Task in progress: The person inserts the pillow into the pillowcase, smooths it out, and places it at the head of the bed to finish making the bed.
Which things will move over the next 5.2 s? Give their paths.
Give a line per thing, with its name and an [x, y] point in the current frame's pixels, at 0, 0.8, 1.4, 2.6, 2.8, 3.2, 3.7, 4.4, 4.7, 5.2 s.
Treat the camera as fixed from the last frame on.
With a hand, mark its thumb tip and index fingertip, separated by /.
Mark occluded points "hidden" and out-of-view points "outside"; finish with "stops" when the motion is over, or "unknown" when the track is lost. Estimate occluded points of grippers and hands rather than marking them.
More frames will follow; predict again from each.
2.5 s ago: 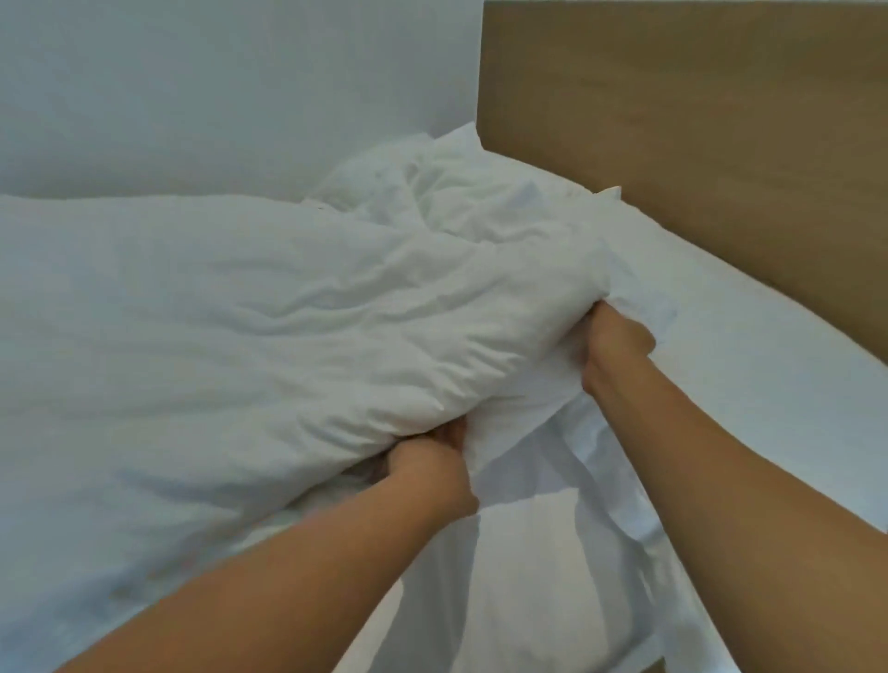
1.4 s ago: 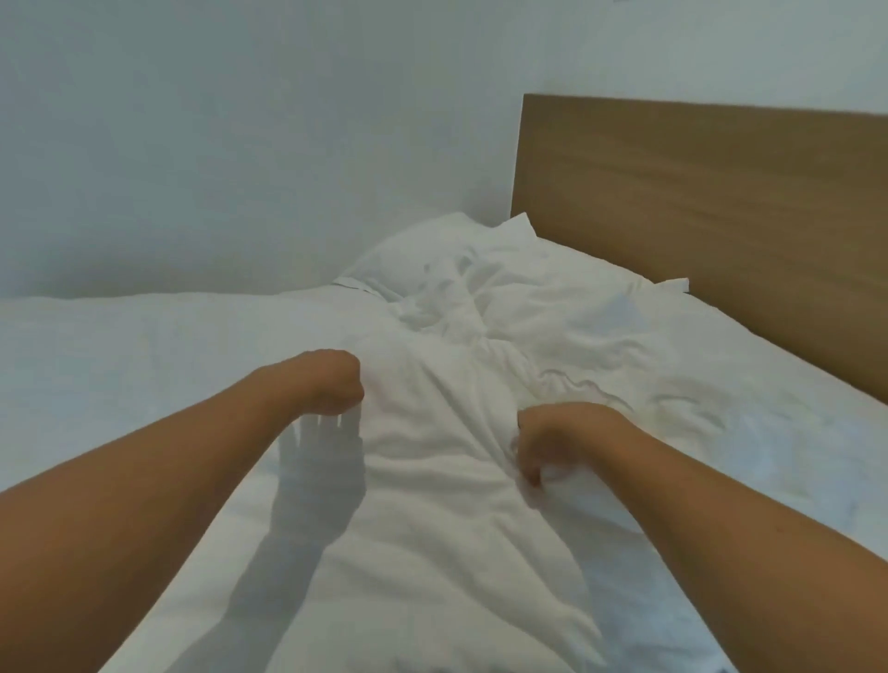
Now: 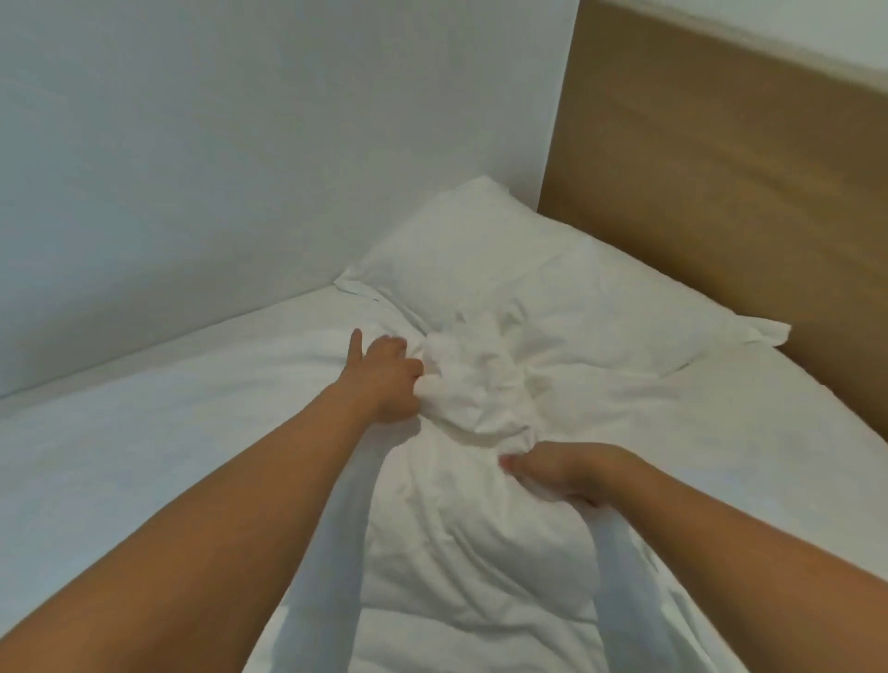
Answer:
white duvet: [388, 513] [447, 504] [414, 605] [439, 526] [441, 548] [445, 566] [540, 508] [537, 439] [533, 450] [471, 486]
left hand: [414, 398]/[417, 368] [460, 309]/[466, 277] [393, 537]/[398, 516] [478, 338]/[505, 323] [465, 419]/[458, 395] [471, 407]/[501, 379] [570, 207]/[591, 192] [576, 215]/[536, 199] [574, 222]/[543, 237] [570, 442]/[550, 393]
right hand: [504, 459]/[526, 463] [518, 484]/[514, 454] [507, 639]/[474, 568] [500, 510]/[547, 442] [513, 546]/[520, 532] [530, 535]/[540, 522] [709, 384]/[713, 388] [639, 355]/[644, 376] [658, 350]/[664, 357] [639, 370]/[676, 335]

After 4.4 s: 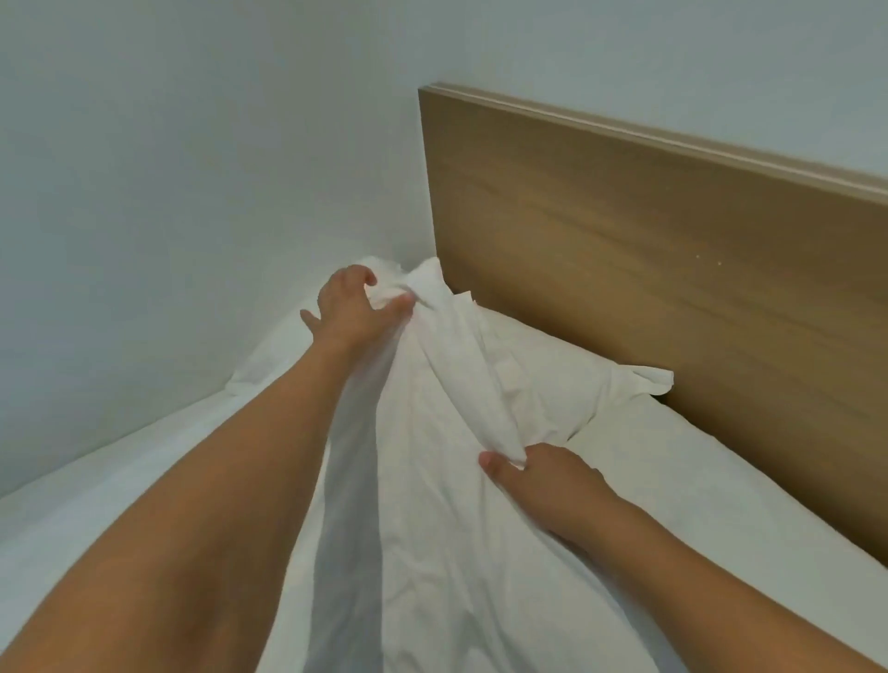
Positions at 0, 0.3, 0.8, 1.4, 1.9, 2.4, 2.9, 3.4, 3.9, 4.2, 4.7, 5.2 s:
white duvet: [388, 569] [394, 579] [333, 620] outside outside outside outside outside outside outside outside outside
left hand: [410, 299]/[373, 286] [406, 306]/[388, 323] [442, 557]/[420, 496] outside outside outside outside outside outside outside outside outside
right hand: [485, 446]/[511, 462] [522, 429]/[536, 433] [502, 457]/[537, 409] outside outside outside outside outside outside outside outside outside

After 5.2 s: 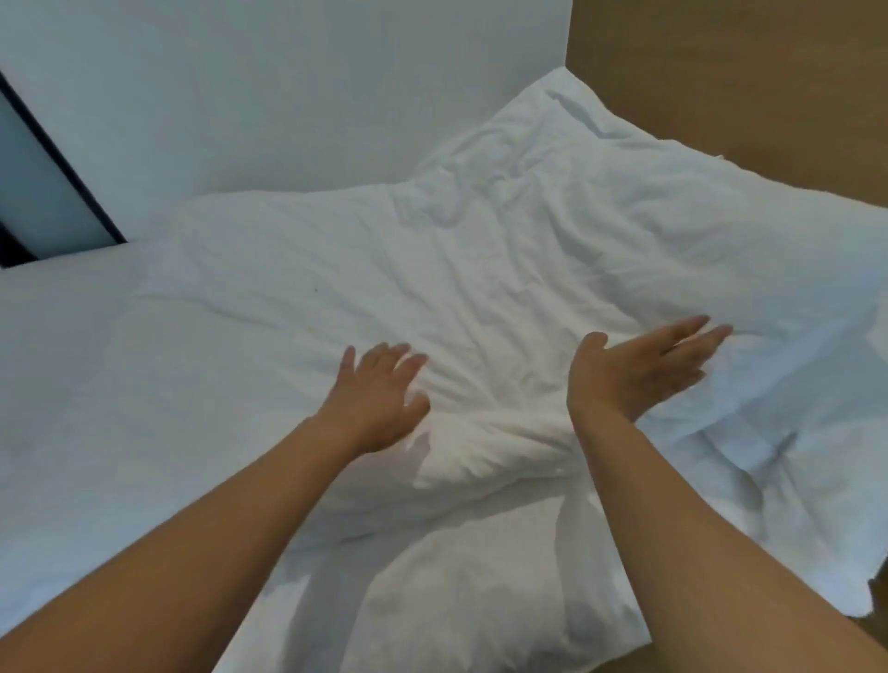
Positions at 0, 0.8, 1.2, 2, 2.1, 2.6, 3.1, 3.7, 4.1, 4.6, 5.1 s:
white duvet: [444, 319] [389, 317] [387, 300] [366, 283] [370, 307] [374, 324] [386, 332] [387, 316] [350, 331] [315, 349] [365, 304]
left hand: [426, 387]/[424, 343] [250, 358]/[223, 340] [304, 224]/[298, 201] [330, 287]/[330, 270] [341, 317]/[352, 300] [257, 399]/[252, 367] [256, 364]/[251, 333] [313, 339]/[306, 314] [188, 382]/[173, 357] [119, 411]/[112, 434] [241, 229]/[232, 212]
right hand: [606, 338]/[704, 328] [375, 363]/[387, 335] [336, 234]/[340, 210] [377, 259]/[393, 245] [376, 278]/[391, 262] [344, 391]/[364, 357] [327, 375]/[349, 336] [347, 373]/[372, 340] [256, 415]/[297, 378] [195, 582]/[195, 488] [302, 408]/[304, 397]

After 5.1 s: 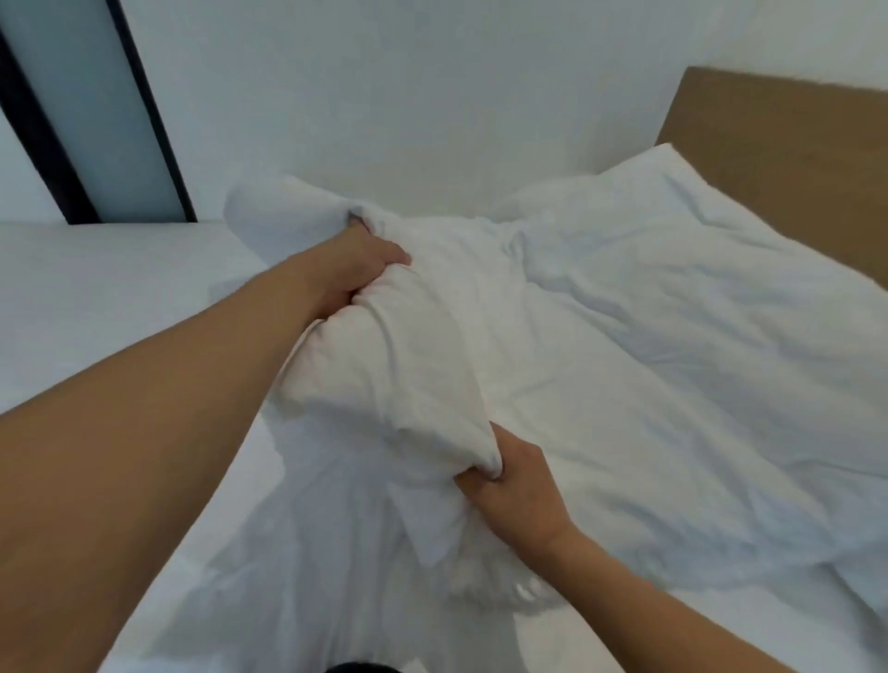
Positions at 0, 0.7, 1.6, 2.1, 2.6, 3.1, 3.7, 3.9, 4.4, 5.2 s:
white duvet: [555, 368] [804, 333] [769, 347] [739, 348] [691, 318] [476, 433] [494, 426] [481, 408] [491, 365] [477, 340]
left hand: [414, 257]/[407, 238] outside [713, 482]/[673, 426] [660, 464]/[653, 511] [585, 383]/[579, 390] [314, 611]/[264, 610] [536, 491]/[514, 417] [516, 438]/[490, 384] [513, 316]/[496, 281] [485, 248]/[469, 241]
right hand: [455, 463]/[455, 450] outside [854, 414]/[873, 367] [839, 416]/[867, 370] [781, 386]/[813, 352] [589, 546]/[605, 483] [680, 476]/[691, 427] [625, 465]/[644, 422] [579, 328]/[604, 313] [540, 280]/[552, 295]

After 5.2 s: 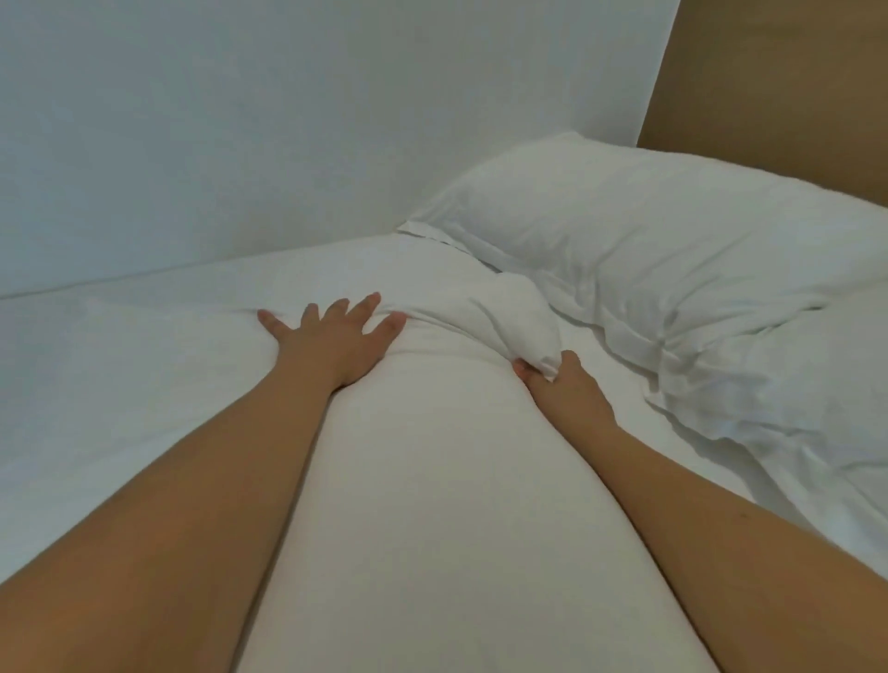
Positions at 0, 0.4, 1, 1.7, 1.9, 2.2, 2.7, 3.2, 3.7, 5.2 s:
white duvet: [416, 486] [376, 519] [380, 580] stops
white pillow: [819, 402] [819, 402] [819, 402] [819, 402] [819, 402] outside outside outside outside outside
left hand: [400, 314]/[377, 293] [343, 388]/[321, 318] outside/[358, 484] unknown
right hand: [516, 357]/[541, 373] [481, 392]/[489, 334] outside unknown

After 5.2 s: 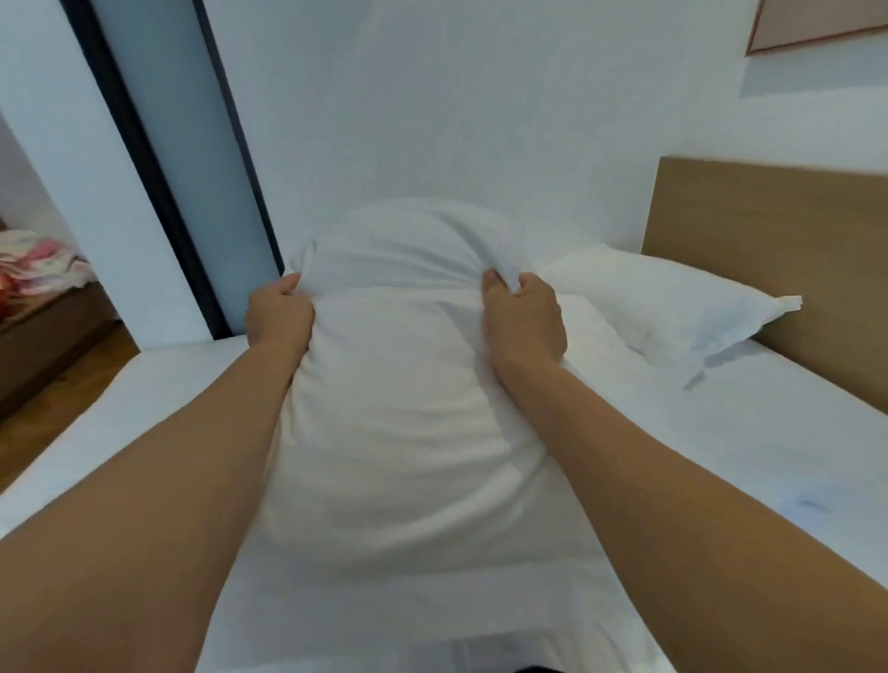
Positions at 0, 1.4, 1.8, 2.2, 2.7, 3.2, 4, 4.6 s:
white pillow: [402, 361] [360, 401] [360, 401] [360, 401] hidden hidden hidden hidden
white pillow: [659, 298] [659, 298] [659, 298] [659, 298] [659, 298] [672, 299] [768, 267] [674, 154]
left hand: [291, 305]/[295, 276] [519, 370]/[505, 339] [680, 375]/[662, 334] [710, 336]/[689, 294] [726, 348]/[697, 300] [686, 369]/[671, 341] [710, 311]/[704, 316] [590, 136]/[594, 133]
right hand: [500, 265]/[505, 282] [590, 375]/[605, 345] [760, 385]/[779, 353] [793, 347]/[799, 305] [755, 334]/[744, 292] [702, 343]/[701, 328] [785, 304]/[778, 303] [700, 98]/[724, 94]

